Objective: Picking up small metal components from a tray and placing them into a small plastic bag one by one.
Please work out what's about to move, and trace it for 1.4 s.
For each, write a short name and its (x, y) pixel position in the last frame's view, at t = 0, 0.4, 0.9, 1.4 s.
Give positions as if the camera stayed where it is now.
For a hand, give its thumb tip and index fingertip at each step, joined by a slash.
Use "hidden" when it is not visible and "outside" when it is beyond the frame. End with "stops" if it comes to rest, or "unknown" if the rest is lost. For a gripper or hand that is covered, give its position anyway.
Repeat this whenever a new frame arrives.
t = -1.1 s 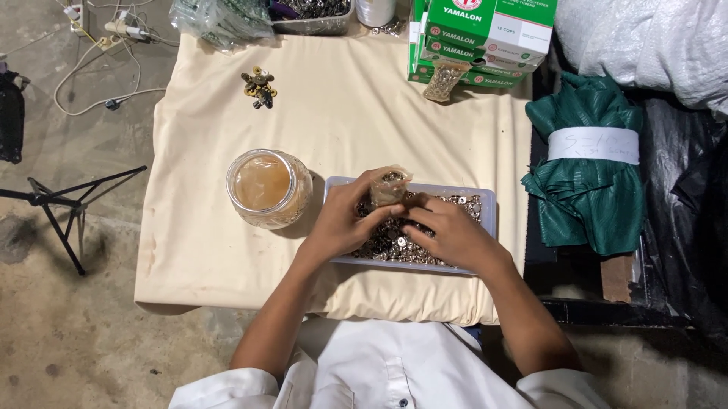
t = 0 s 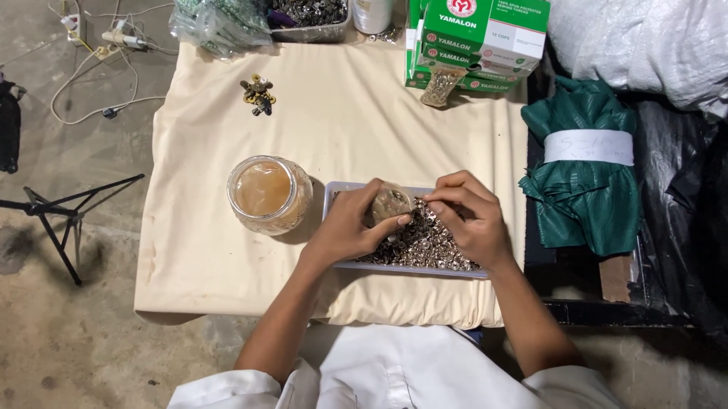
small clear plastic bag of metal parts: (390, 203) (393, 219) (388, 205) (396, 195)
left hand: (405, 221)/(401, 195) (410, 236)/(405, 210) (402, 214)/(399, 196) (401, 218)/(405, 178)
right hand: (431, 203)/(425, 199) (417, 220)/(411, 211) (414, 215)/(409, 210) (407, 225)/(403, 220)

